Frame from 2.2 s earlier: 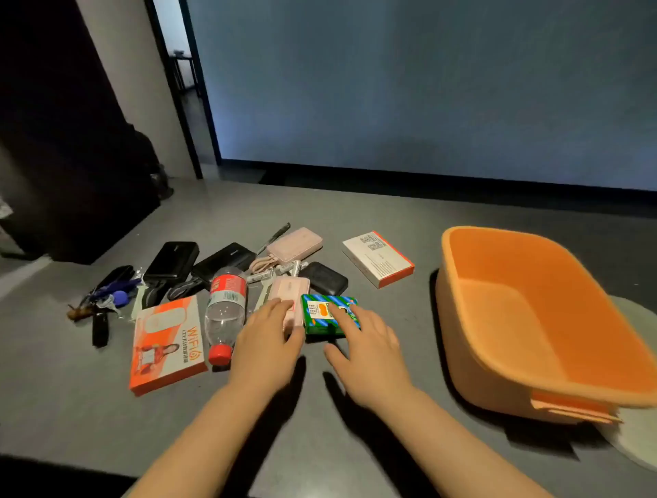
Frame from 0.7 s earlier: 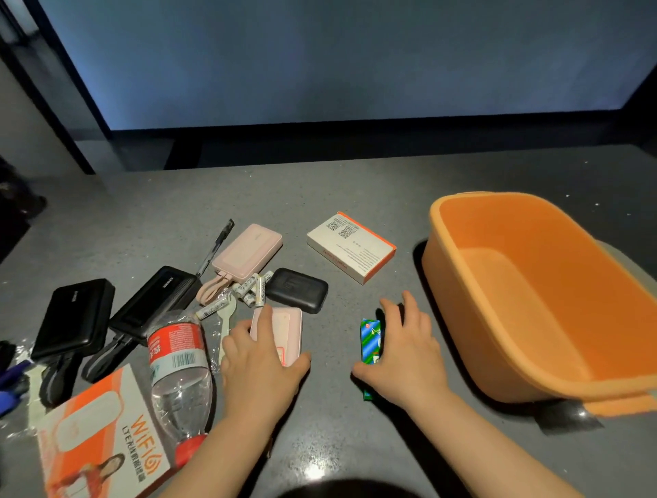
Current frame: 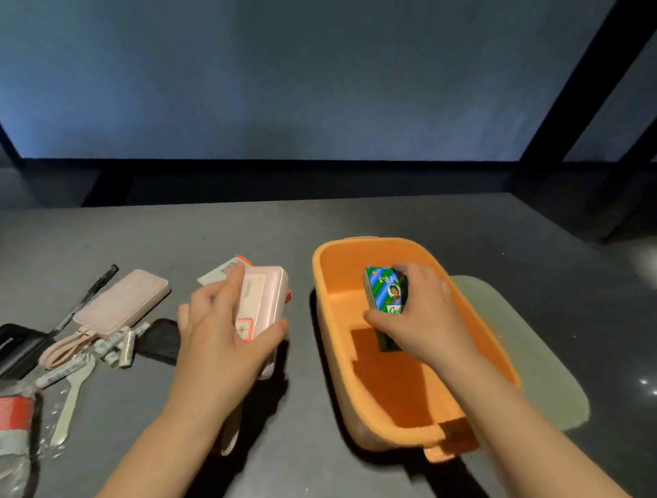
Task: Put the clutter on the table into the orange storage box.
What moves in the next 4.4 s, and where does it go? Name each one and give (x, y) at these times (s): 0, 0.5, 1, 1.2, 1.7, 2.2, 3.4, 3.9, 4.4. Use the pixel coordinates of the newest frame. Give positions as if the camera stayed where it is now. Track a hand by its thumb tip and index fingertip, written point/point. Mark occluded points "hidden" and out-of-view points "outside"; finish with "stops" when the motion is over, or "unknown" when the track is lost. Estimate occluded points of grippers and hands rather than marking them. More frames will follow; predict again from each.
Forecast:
green and blue striped card box: (385, 298) (375, 297) (391, 314) stops
pink power bank with sticker: (259, 308) (340, 276) (364, 273) (372, 265) (391, 271) (339, 312) (351, 331) stops
black power bank with strap: (18, 349) (18, 349) (18, 349) (18, 349) (18, 349) (18, 349) (18, 349) (33, 350) (43, 342)
left hand: (287, 320)/(243, 256) (363, 288)/(322, 229) (396, 292)/(352, 227) (396, 279)/(365, 238) (417, 302)/(396, 268) (351, 313)/(336, 280) (77, 390)/(67, 355) (19, 355)/outside (35, 364)/outside
right hand: (365, 311)/(387, 262) (361, 315)/(378, 282) (374, 254)/(362, 256) (391, 243)/(377, 245) (368, 267)/(370, 262) (325, 320)/(351, 288) (153, 349)/(155, 329) (75, 300)/(147, 266) (77, 309)/(147, 276)

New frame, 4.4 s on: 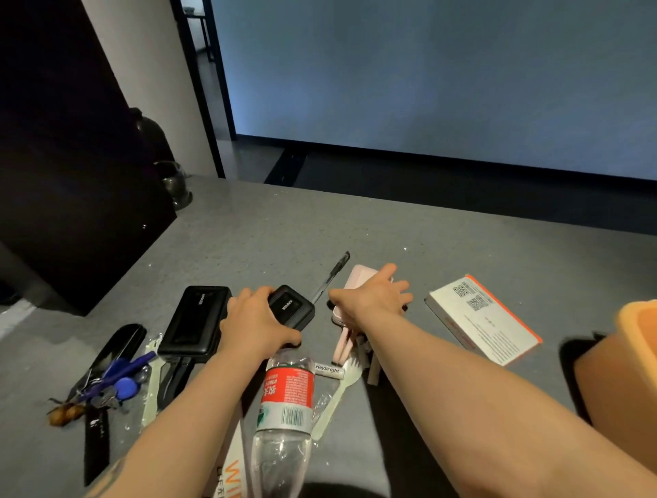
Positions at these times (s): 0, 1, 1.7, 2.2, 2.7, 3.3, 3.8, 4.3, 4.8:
plain pink power bank: (355, 291) outside outside outside stops
black power bank with strap: (287, 309) (630, 362) outside outside outside outside outside stops
small black rounded device: (405, 355) (405, 355) (405, 355) (405, 355) (405, 355) (405, 355) (405, 355) (419, 357) (479, 343)
white and orange box with QR codes: (483, 320) (483, 320) (483, 320) (483, 320) (483, 320) (483, 320) (483, 320) (472, 307) (624, 291)
left hand: (302, 338)/(275, 291) outside outside outside outside outside (539, 377)/(525, 339) (461, 379)/(409, 321) (535, 380)/(479, 293)
right hand: (329, 294)/(383, 276) outside outside outside outside (645, 362)/outside outside (465, 341)/(492, 306) (599, 331)/(633, 263)

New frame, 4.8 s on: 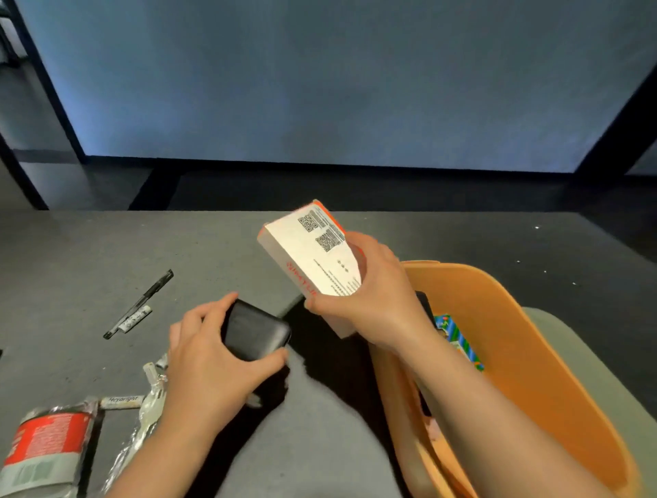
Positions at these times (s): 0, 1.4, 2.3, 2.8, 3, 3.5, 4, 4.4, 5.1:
black power bank with strap: (424, 306) (424, 306) (424, 306) (424, 306) (424, 306) (424, 306) (424, 306) (412, 325) (410, 330)
small black rounded device: (255, 332) (441, 357) (479, 365) (482, 362) (502, 377) (488, 363) (447, 335) (460, 342) (460, 342)
white and orange box with QR codes: (313, 262) (492, 421) (471, 458) (499, 455) stops
left hand: (286, 351)/(240, 287) (497, 404)/(424, 303) (531, 410)/(456, 307) (513, 413)/(480, 305) (537, 431)/(509, 316) (505, 426)/(475, 307) (417, 341)/(388, 294) (416, 339)/(389, 296) (252, 431)/(234, 383)
right hand: (310, 298)/(334, 238) (517, 423)/(462, 365) (486, 485)/(450, 397) (520, 342)/(509, 338) (493, 368)/(497, 333) (466, 378)/(480, 343) (445, 343)/(457, 330) (413, 314)/(407, 297) (291, 406)/(280, 372)

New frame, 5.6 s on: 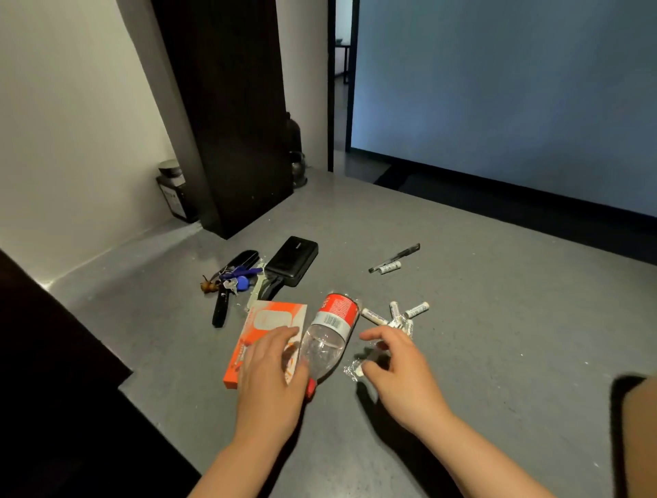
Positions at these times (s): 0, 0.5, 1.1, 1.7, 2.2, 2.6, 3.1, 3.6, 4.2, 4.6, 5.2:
orange and white WiFi 6 box: (267, 337) (272, 337) (418, 320) outside outside outside stops
wrapped plastic fork: (361, 368) (385, 342) (531, 370) hidden outside hidden hidden hidden hidden hidden outside
pair of white batteries: (384, 314) (384, 314) (384, 314) (384, 314) (384, 314) (384, 314) (384, 314) (384, 314) (400, 322) (421, 354) (435, 410)
pair of white batteries: (413, 317) (413, 317) (413, 317) (413, 317) (413, 317) (413, 317) (413, 317) (413, 317) (423, 327) (451, 366) (480, 422)
left hand: (306, 354)/(298, 326) (300, 346)/(270, 304) (459, 368)/(434, 280) outside outside outside (636, 395)/(611, 346) (383, 327)/(387, 294) (404, 333)/(404, 303) (433, 362)/(432, 339) (449, 425)/(465, 406)
right hand: (366, 366)/(355, 343) (370, 347)/(392, 330) (515, 377)/(547, 356) unknown

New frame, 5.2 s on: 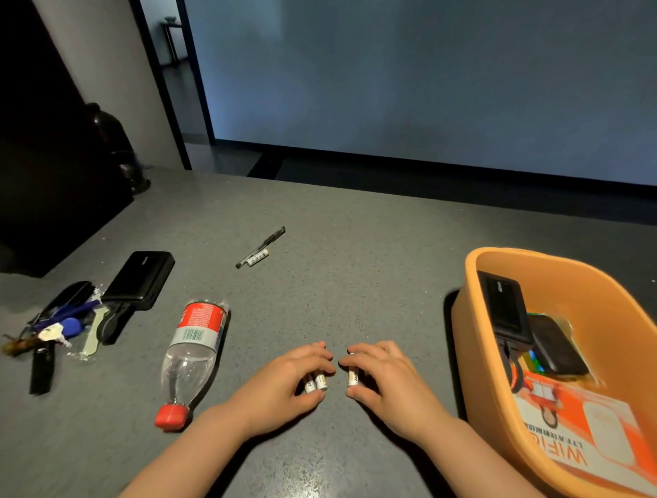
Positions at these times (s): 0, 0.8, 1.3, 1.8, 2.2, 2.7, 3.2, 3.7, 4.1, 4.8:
pair of white batteries: (315, 381) (307, 373) (293, 371) (298, 373) (366, 323) (540, 312) (541, 317) (550, 335) (527, 350) (527, 350)
pair of white batteries: (353, 375) (337, 371) (328, 370) (332, 385) (421, 340) (552, 337) (523, 340) (523, 353) (524, 363) (524, 363)
left hand: (328, 390)/(339, 366) (323, 388)/(321, 342) (309, 386)/(307, 338) (314, 391)/(311, 344) (380, 350)/(378, 304) (553, 334)/(547, 279) (557, 338)/(557, 283) (556, 351)/(554, 317) (568, 316)/(570, 279) (234, 333)/(232, 308)
right hand: (342, 387)/(334, 355) (324, 398)/(324, 340) (309, 394)/(310, 346) (322, 411)/(320, 362) (401, 364)/(412, 317) (548, 356)/(543, 313) (526, 349)/(519, 308) (625, 324)/(620, 305) (613, 330)/(605, 308) (294, 355)/(283, 339)

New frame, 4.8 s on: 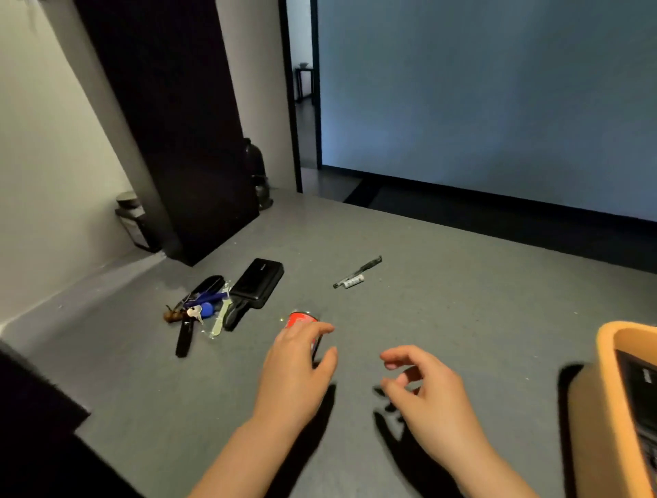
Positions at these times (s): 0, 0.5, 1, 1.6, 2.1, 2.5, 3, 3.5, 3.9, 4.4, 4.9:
single white battery: (353, 280) (353, 280) (354, 278) (417, 301) outside outside hidden hidden hidden hidden hidden
black pen: (358, 271) (358, 271) (363, 266) (402, 255) outside outside outside outside outside hidden hidden
left hand: (333, 349)/(335, 325) (297, 297)/(296, 277) (343, 276)/(348, 271) (373, 274)/(375, 277) (608, 376)/(617, 385) outside outside outside outside (546, 394)/(535, 372) (250, 348)/(256, 333)
right hand: (385, 385)/(378, 367) (345, 303)/(344, 290) (343, 276)/(358, 270) (404, 313)/(417, 289) outside outside outside outside outside (641, 405)/(636, 377) (286, 377)/(285, 360)

